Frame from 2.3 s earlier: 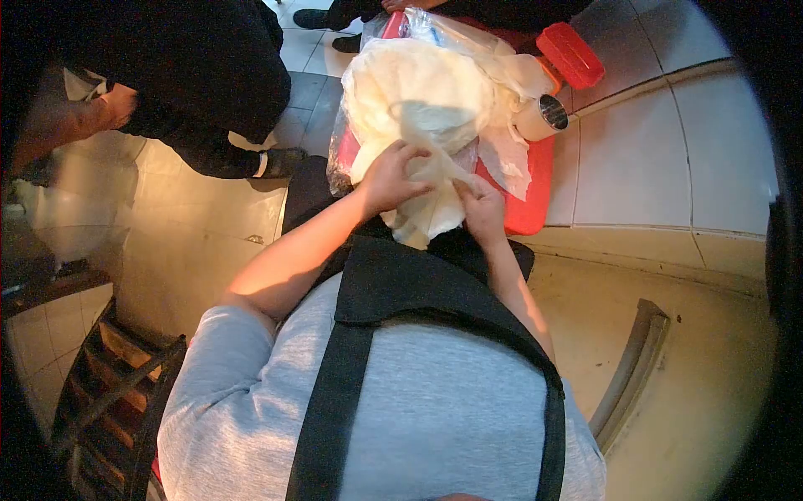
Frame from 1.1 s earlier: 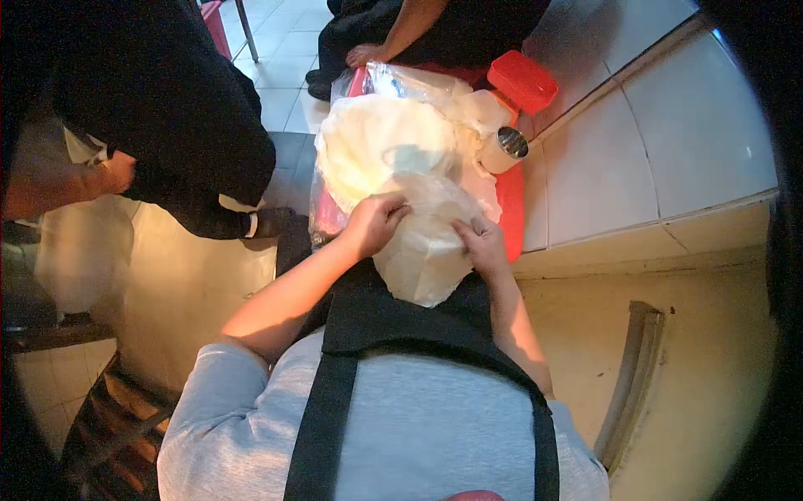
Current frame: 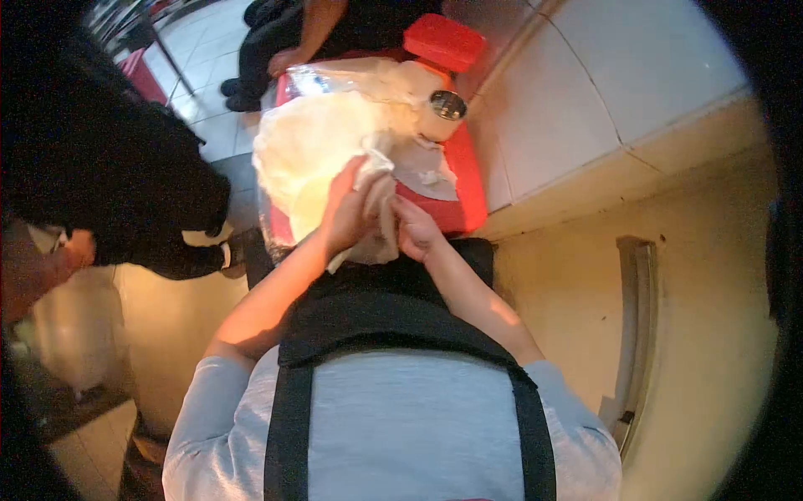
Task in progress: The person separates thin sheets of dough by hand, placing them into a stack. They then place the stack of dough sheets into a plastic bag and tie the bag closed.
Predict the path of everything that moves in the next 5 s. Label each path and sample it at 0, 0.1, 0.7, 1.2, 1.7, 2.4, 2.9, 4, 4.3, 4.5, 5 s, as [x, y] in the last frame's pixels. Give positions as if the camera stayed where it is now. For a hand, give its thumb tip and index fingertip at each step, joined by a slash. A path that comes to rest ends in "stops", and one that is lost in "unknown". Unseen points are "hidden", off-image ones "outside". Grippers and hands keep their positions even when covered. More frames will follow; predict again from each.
thin dough sheet: [373, 213] [374, 215] [362, 243] [371, 235] [367, 243] [359, 240] [357, 241] [343, 213] [324, 204] [305, 213] [295, 216]
thin dough sheet: hidden hidden hidden hidden hidden hidden hidden hidden [388, 205] [403, 204] [418, 198]
left hand: [382, 207]/[387, 174] [379, 205]/[378, 166] [362, 202]/[358, 192] [350, 218]/[351, 212] [348, 222]/[359, 211] [346, 214]/[350, 201] [339, 211]/[330, 192] [316, 211]/[312, 203] [278, 196]/[279, 198] [255, 201]/[251, 200] [237, 219]/[238, 219]
right hand: [395, 196]/[379, 193] [388, 203]/[380, 195] [389, 208]/[387, 207] [386, 208]/[392, 201] [386, 215]/[387, 204] [383, 205]/[388, 194] [371, 199]/[373, 192] [366, 198]/[366, 201] [407, 166]/[409, 169] [431, 163]/[432, 167] [461, 167]/[460, 169]

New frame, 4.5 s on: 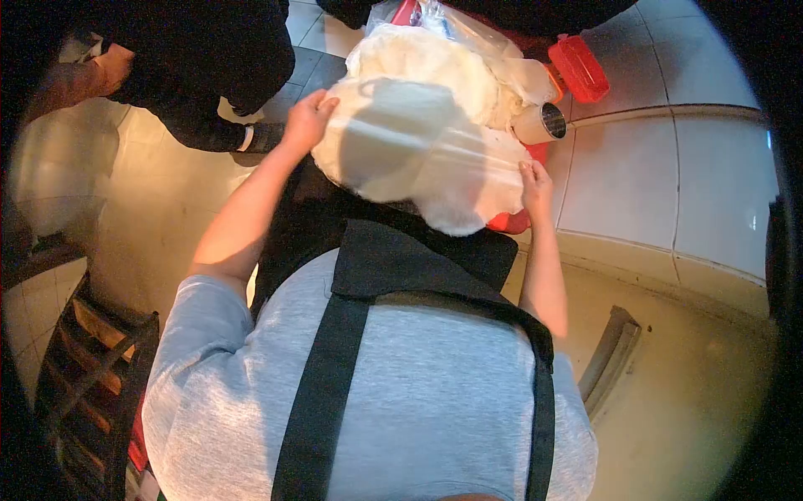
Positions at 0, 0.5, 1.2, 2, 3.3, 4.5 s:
thin dough sheet: [383, 140] [371, 138] [320, 130] [449, 142] [445, 160] [441, 212]
thin dough sheet: [474, 182] [485, 182] [478, 27] hidden hidden hidden
left hand: [338, 102]/[330, 100] [309, 111]/[307, 111] [274, 101]/[292, 98] [408, 96]/[415, 79] [464, 213]/[460, 197] [463, 183]/[461, 179]
right hand: [521, 162]/[517, 165] [539, 180]/[535, 180] [542, 55]/[531, 36] [524, 188]/[482, 168] [474, 205]/[479, 194] [476, 203]/[471, 201]

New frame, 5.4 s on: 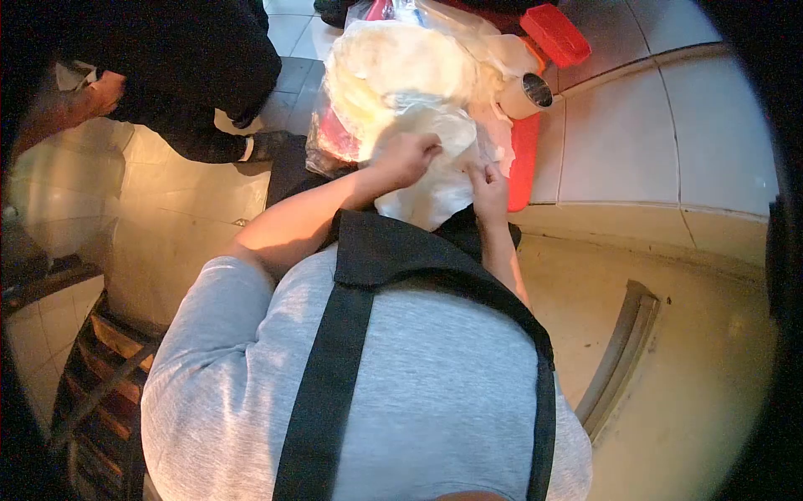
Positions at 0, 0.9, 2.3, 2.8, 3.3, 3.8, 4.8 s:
left hand: [443, 155]/[437, 152] [436, 149]/[445, 140] [436, 157]/[441, 146] [448, 177]/[446, 152] [443, 154]/[439, 148] stops

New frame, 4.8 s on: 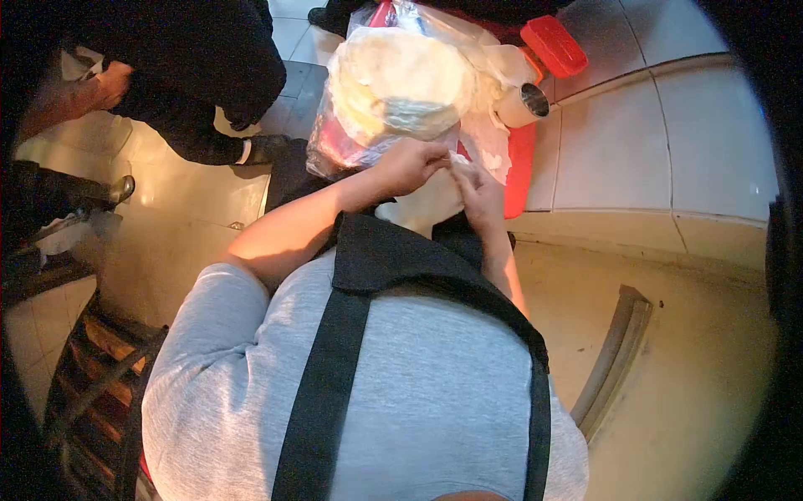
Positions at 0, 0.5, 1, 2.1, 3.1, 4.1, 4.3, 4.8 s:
thin dough sheet: [429, 200] [417, 203] [424, 193] [442, 177] [471, 183] [504, 92] [470, 19] [420, 69]
thin dough sheet: hidden hidden hidden [369, 150] [378, 100] [406, 57] hidden hidden
left hand: [440, 159]/[437, 154] [439, 160]/[435, 154] [433, 150]/[431, 146] [343, 121]/[342, 116] [374, 45]/[385, 62] [374, 44]/[374, 24] [356, 41]/[354, 20] [418, 133]/[435, 87]
right hand: [462, 173]/[463, 169] [447, 176]/[452, 173] [453, 177]/[451, 176] [507, 185]/[502, 185] [520, 178]/[505, 167] [556, 86]/[524, 63] [543, 45]/[510, 16] [469, 102]/[450, 95]

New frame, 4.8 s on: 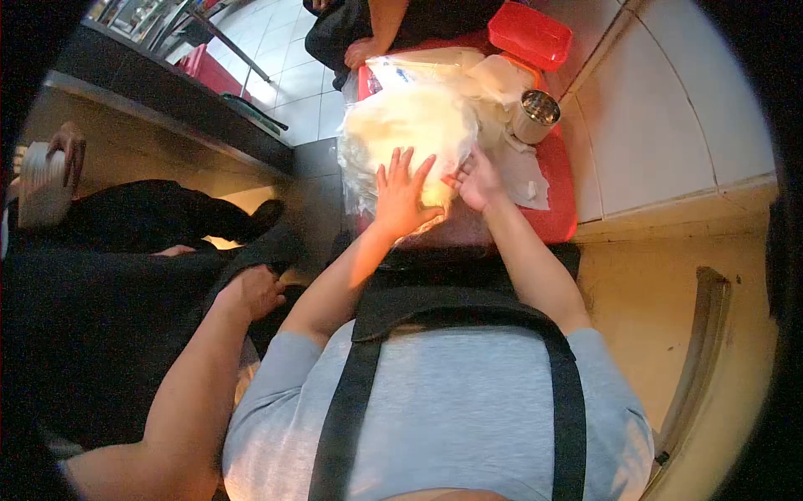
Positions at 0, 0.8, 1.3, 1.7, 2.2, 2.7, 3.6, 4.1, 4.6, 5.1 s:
stack of round dough sheets: [409, 157] [463, 144] [447, 141] [430, 145] [421, 142] [413, 141] [488, 207] [565, 311] [587, 334] [510, 353]
clear plastic bag with black writing: [433, 238] [433, 238] [436, 238] [432, 236] [422, 241] [422, 241] [422, 241] [406, 176] [434, 189] [413, 195]
left hand: [436, 204]/[430, 155] [433, 181]/[442, 150] [427, 163]/[426, 146] [441, 198]/[440, 155] [428, 160]/[423, 142] [422, 170]/[422, 142] [511, 275]/[536, 252] [426, 243]/[438, 232] [488, 206]/[482, 197] [507, 187]/[497, 184]
right hand: [474, 146]/[455, 145] [469, 191]/[463, 187] [479, 207]/[478, 198] [455, 200]/[465, 178] [454, 208]/[454, 194] [444, 173]/[443, 169] [526, 182]/[503, 182] [566, 287]/[551, 280] [584, 300]/[572, 289] [524, 284]/[520, 268]

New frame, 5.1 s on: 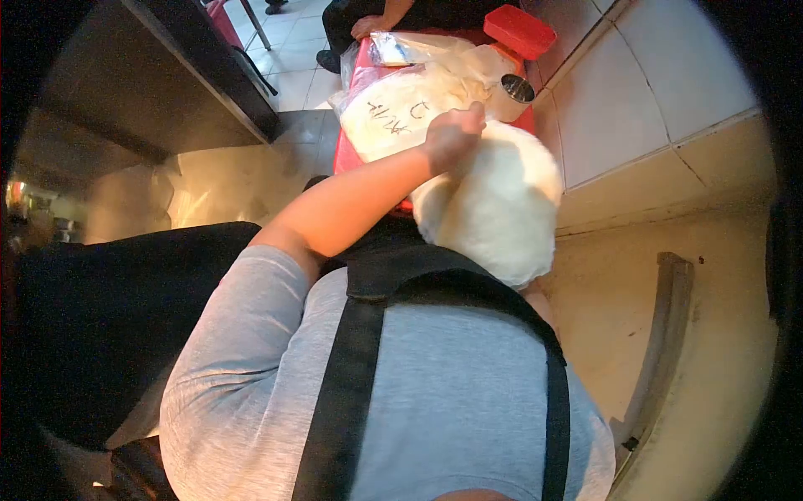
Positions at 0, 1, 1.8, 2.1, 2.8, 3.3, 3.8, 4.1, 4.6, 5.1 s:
stack of round dough sheets: [492, 207] hidden hidden hidden hidden hidden hidden [382, 111] [392, 128] [390, 115]
clear plastic bag with black writing: [401, 119] [380, 105] [395, 102] [390, 98] [368, 100] [357, 88] [350, 99] [352, 92] [370, 118] [400, 126]
left hand: [483, 126]/[475, 124] [436, 121]/[436, 126] [478, 144]/[473, 137] [467, 158]/[463, 151] [451, 158]/[446, 149] [424, 147]/[420, 135] [450, 154]/[452, 142] [460, 160]/[464, 153] [458, 203]/[470, 178] [378, 121]/[374, 101]

